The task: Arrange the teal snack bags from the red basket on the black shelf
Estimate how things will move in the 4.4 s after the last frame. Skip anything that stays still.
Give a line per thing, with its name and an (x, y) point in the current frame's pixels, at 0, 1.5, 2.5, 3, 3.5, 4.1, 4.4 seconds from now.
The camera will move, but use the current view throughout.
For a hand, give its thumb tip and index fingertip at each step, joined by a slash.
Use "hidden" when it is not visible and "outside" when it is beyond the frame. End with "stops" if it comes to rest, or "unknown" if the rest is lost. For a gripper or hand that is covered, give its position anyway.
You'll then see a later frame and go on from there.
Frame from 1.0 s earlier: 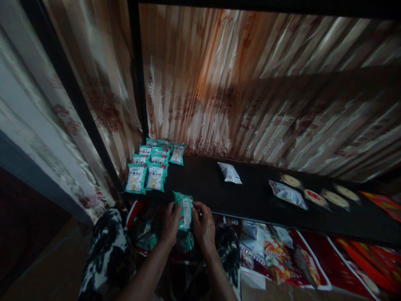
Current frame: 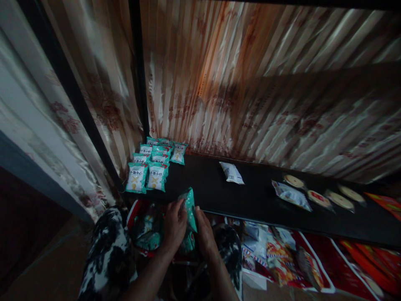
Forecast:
teal snack bag: (190, 210) (187, 208) (183, 210) (185, 208) (190, 203) (191, 191) (190, 186)
left hand: (184, 209)/(186, 199) (181, 205)/(180, 205) (175, 190)/(174, 195) (179, 187)/(177, 192) (180, 192)/(181, 195) (179, 196)/(179, 193) (179, 194)/(178, 189)
right hand: (197, 209)/(190, 208) (193, 211)/(187, 207) (188, 218)/(185, 206) (191, 213)/(187, 207) (194, 207)/(191, 203) (192, 195)/(190, 194) (191, 192)/(190, 190)

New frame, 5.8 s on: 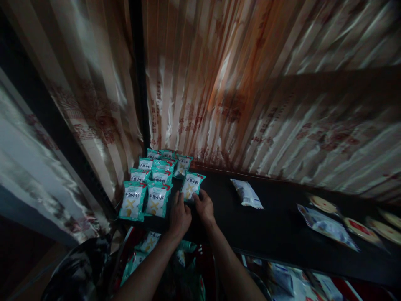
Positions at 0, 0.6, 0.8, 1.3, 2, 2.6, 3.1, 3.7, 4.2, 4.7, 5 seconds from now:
teal snack bag: (192, 186) (186, 178) (186, 176) (185, 174) (183, 172) (183, 172) (182, 174) (181, 178) stops
left hand: (184, 207)/(183, 193) (183, 200)/(180, 187) (183, 197)/(181, 185) (183, 196)/(181, 184) (183, 196)/(183, 183) (185, 195)/(183, 184) (186, 199)/(185, 187) (189, 225)/(191, 211) (191, 270)/(196, 250) outside/(189, 282) outside/(181, 275)
right hand: (195, 194)/(195, 188) (191, 185)/(191, 179) (191, 183)/(191, 178) (190, 181)/(189, 175) (187, 180)/(190, 172) (186, 182)/(190, 174) (189, 187)/(194, 178) (192, 210)/(187, 204) (199, 260)/(190, 244) (192, 287)/(187, 279) (188, 284)/(186, 277)

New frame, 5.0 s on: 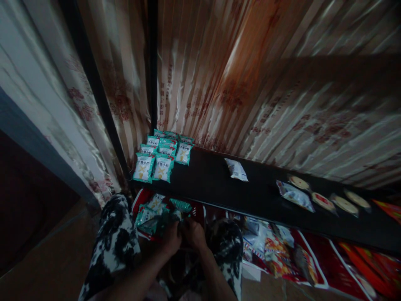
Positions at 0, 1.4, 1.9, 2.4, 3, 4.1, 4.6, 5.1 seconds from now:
teal snack bag: (179, 221) (177, 223) (183, 212) (185, 212) (187, 213) (188, 213) (185, 216) (183, 220)
left hand: (178, 234)/(180, 222) (174, 221)/(171, 216) (176, 212)/(171, 209) (175, 211)/(173, 208) (177, 212)/(177, 205) (178, 213)/(181, 209) (174, 209)/(176, 208) (181, 209)/(178, 207)
right hand: (185, 225)/(183, 222) (192, 211)/(187, 209) (182, 218)/(182, 208) (186, 216)/(184, 207) (191, 213)/(187, 204) unknown

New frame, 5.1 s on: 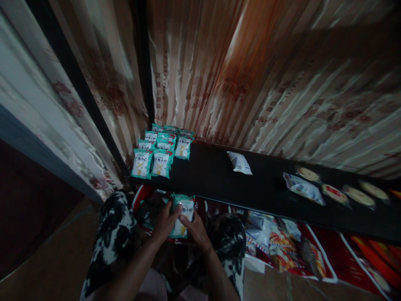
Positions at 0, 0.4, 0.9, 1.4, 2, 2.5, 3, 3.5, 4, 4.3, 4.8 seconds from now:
teal snack bag: (182, 216) (180, 216) (176, 211) (178, 208) (188, 200) (188, 199) (189, 199) (191, 185) (192, 176) (191, 170) (189, 163)
left hand: (180, 206)/(177, 203) (176, 202)/(176, 204) (173, 195)/(174, 199) (174, 194)/(176, 196) (181, 210)/(177, 201) (180, 209)/(177, 199) (176, 213)/(178, 199) (177, 199)/(179, 188) (178, 190)/(181, 180) (180, 187)/(182, 177) (182, 182)/(184, 172)
right hand: (181, 215)/(182, 207) (181, 217)/(180, 205) (180, 229)/(182, 202) (180, 227)/(182, 202) (185, 215)/(189, 199) (192, 209)/(189, 201) (189, 208)/(187, 201) (191, 193)/(190, 190) (191, 184)/(191, 181) (191, 177)/(192, 175) (189, 169)/(191, 167)

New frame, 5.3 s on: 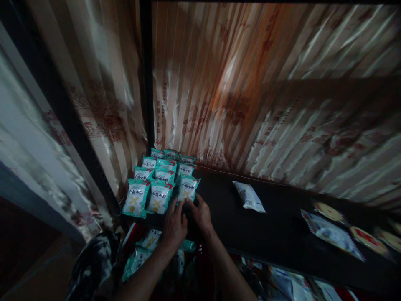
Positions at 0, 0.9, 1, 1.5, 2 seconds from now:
right hand: (188, 198)/(190, 194) (186, 193)/(190, 185) (186, 193)/(190, 185) (185, 193)/(189, 186) (187, 200)/(192, 192)

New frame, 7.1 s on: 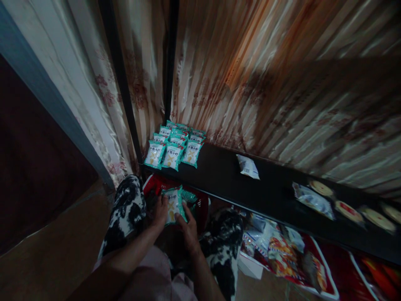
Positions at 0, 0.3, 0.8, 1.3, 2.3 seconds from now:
right hand: (178, 214)/(181, 202) (177, 214)/(182, 202) (177, 213)/(182, 203) (176, 214)/(180, 202) (170, 221)/(172, 205)

